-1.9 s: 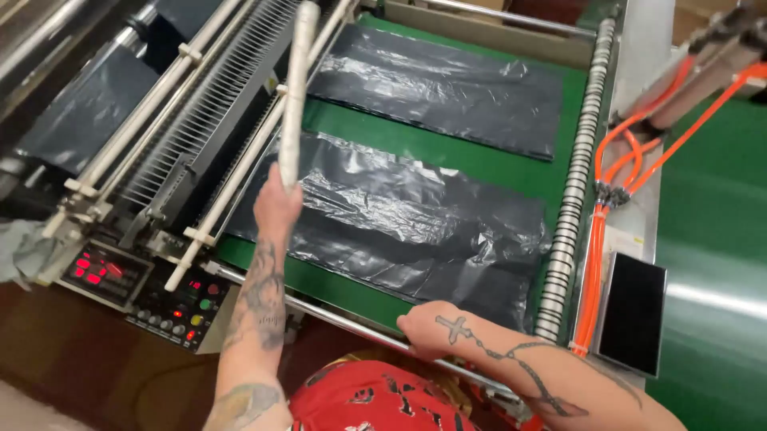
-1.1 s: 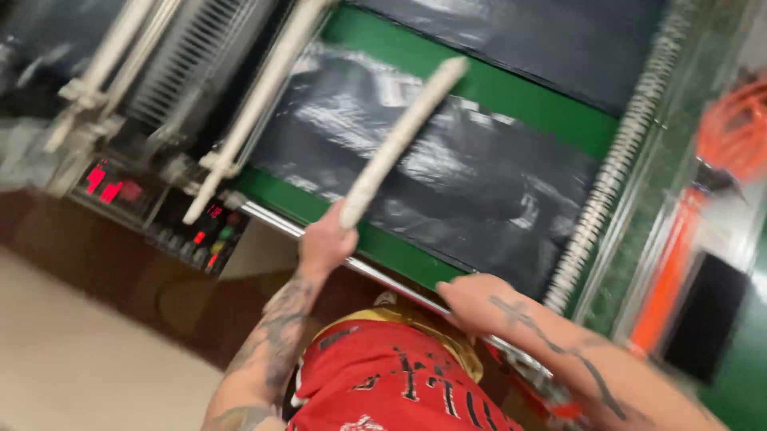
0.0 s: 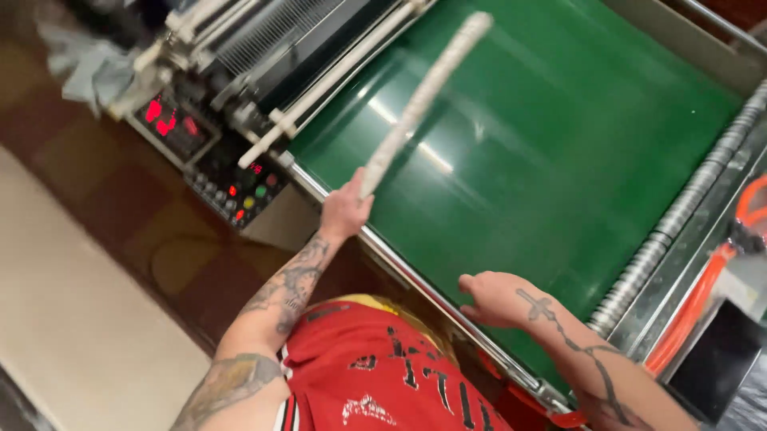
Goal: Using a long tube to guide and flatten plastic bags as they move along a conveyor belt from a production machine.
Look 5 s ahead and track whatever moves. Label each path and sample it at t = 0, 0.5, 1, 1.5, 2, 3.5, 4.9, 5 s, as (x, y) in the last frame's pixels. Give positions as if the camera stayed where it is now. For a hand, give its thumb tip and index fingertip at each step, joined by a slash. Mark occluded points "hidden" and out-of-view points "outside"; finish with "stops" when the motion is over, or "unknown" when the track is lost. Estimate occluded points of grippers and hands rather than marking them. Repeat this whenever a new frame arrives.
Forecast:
long white wrapped tube: (419, 105) (441, 67) (567, 175) (445, 133) (437, 140) (534, 155) (601, 205) (597, 191)
left hand: (371, 199)/(363, 169) (433, 106)/(420, 76) (566, 184)/(560, 168) (390, 214)/(386, 187) (384, 215)/(377, 189) (475, 194)/(479, 165) (591, 217)/(591, 207) (579, 199)/(582, 195)
right hand: (463, 310)/(469, 294) (457, 308)/(462, 309) (461, 307)/(465, 317) (476, 316)/(477, 310) (471, 314)/(476, 311) (460, 304)/(464, 320) (471, 327)/(464, 317) (469, 328)/(463, 317)

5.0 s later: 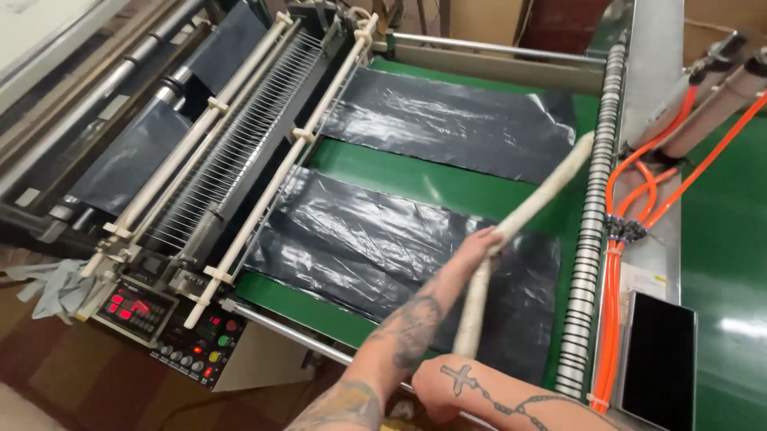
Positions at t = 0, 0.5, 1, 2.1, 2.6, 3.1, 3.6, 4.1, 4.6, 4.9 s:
long white wrapped tube: (513, 223) (332, 239) (301, 169) (358, 217) (307, 169) (508, 225) (426, 218) (317, 205) (407, 186) (513, 217)
left hand: (501, 235)/(505, 230) (322, 320)/(308, 294) (304, 246)/(283, 225) (334, 313)/(322, 287) (304, 235)/(287, 213) (508, 236)/(502, 214) (381, 289)/(380, 259) (306, 298)/(291, 276) (407, 214)/(394, 197) (510, 224)/(503, 217)
right hand: (435, 407)/(431, 396) (437, 401)/(443, 403) (439, 387)/(445, 388) (448, 398)/(454, 397) (442, 394)/(446, 393) (432, 392)/(422, 392) (432, 395)/(442, 404) (442, 400)/(442, 387) (429, 387)/(431, 392) (419, 378)/(424, 386)

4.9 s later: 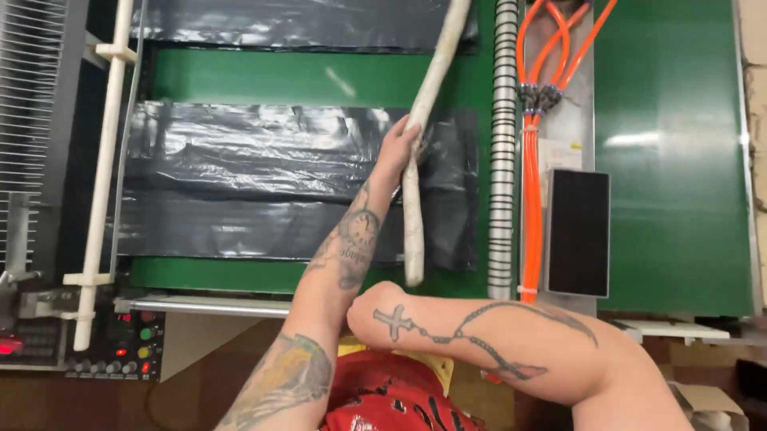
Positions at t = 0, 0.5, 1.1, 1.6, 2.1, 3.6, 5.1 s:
long white wrapped tube: (421, 114) (247, 170) (162, 212) (402, 119) (206, 163) (329, 123) (403, 122)
left hand: (419, 123)/(411, 115) (261, 264)/(234, 241) (206, 253)/(168, 249) (406, 135)/(397, 120) (225, 265)/(197, 244) (315, 188)/(299, 159) (404, 134)/(393, 119)
right hand: (361, 323)/(369, 326) (380, 336)/(380, 323) (362, 341)/(361, 320) (368, 337)/(375, 327) (370, 327)/(376, 325) (356, 325)/(373, 339) (368, 327)/(375, 334)

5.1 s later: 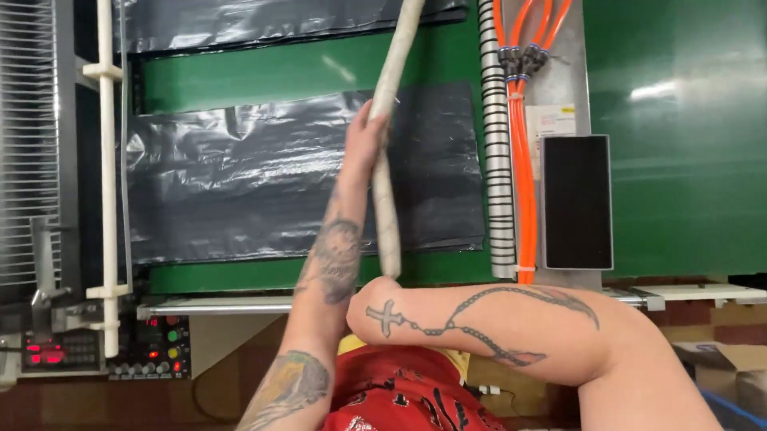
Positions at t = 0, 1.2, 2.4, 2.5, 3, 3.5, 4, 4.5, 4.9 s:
long white wrapped tube: (385, 102) (187, 122) (145, 191) (152, 187) (162, 190) (176, 212) (179, 215) (180, 211) (112, 150)
left hand: (386, 115)/(374, 100) (216, 174)/(184, 156) (216, 300)/(188, 290) (217, 301)/(189, 291) (224, 293)/(188, 288) (225, 295)/(190, 287) (222, 294)/(189, 286) (221, 294)/(187, 285) (161, 217)/(123, 205)
right hand: (368, 316)/(377, 322) (364, 325)/(376, 326) (357, 327)/(359, 331) (351, 335)/(355, 335) (366, 328)/(362, 315) (362, 323)/(368, 316) (361, 326)/(364, 316) stops

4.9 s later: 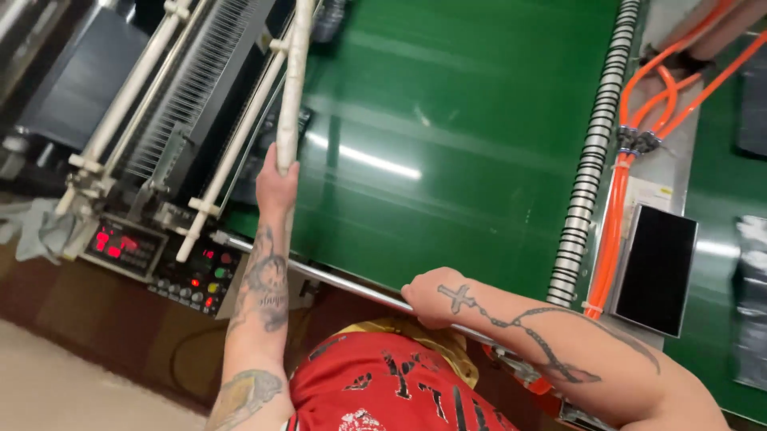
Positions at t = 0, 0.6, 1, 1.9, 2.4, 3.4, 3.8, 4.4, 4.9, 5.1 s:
long white wrapped tube: (291, 102) (494, 131) (412, 120) (322, 154) (275, 105) (359, 148) (285, 134) (445, 119) (428, 144) (374, 133)
left hand: (296, 163)/(273, 144) (495, 144)/(486, 129) (376, 183)/(370, 157) (313, 253)/(293, 232) (286, 156)/(262, 140) (323, 225)/(316, 200) (291, 227)/(272, 204) (445, 138)/(432, 123) (423, 157)/(420, 141) (344, 220)/(332, 193)
right hand: (422, 315)/(425, 306) (416, 299)/(421, 305) (424, 310)/(431, 315) (426, 316)/(426, 310) (414, 312)/(422, 312) (424, 312)/(431, 318) (422, 312)/(424, 307) (404, 298)/(411, 309) (407, 296)/(415, 312) (415, 308)/(425, 318)

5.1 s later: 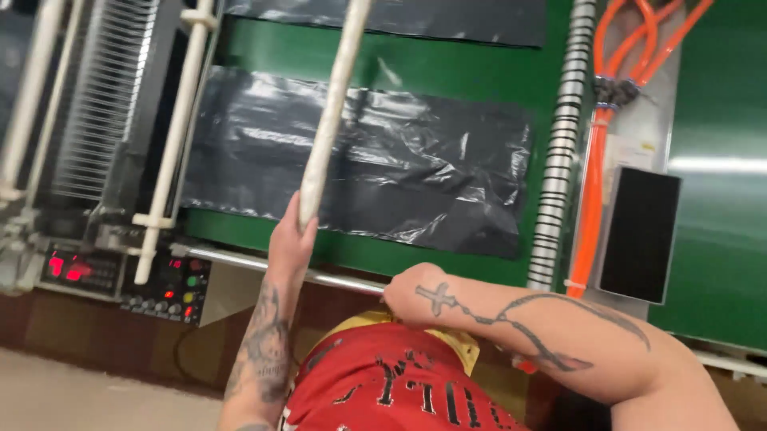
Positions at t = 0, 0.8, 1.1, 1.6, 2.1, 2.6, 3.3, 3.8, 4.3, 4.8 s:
long white wrapped tube: (330, 120) (296, 71) (463, 124) (314, 118) (213, 128) (389, 94) (324, 130) (195, 104) (417, 112) (410, 147)
left hand: (315, 221)/(297, 193) (304, 120)/(285, 95) (466, 140)/(457, 118) (313, 210)/(290, 185) (248, 220)/(219, 202) (395, 124)/(375, 100) (317, 228)/(294, 198) (234, 206)/(200, 189) (425, 134)/(405, 110) (410, 163)/(410, 144)
right hand: (403, 304)/(414, 312) (393, 299)/(402, 305) (391, 297)/(400, 308) (394, 309)/(404, 315) (401, 314)/(408, 310) (392, 302)/(399, 316) (396, 316)/(410, 320) (401, 329)/(410, 316) (393, 313)/(399, 325) (385, 322)/(400, 330)

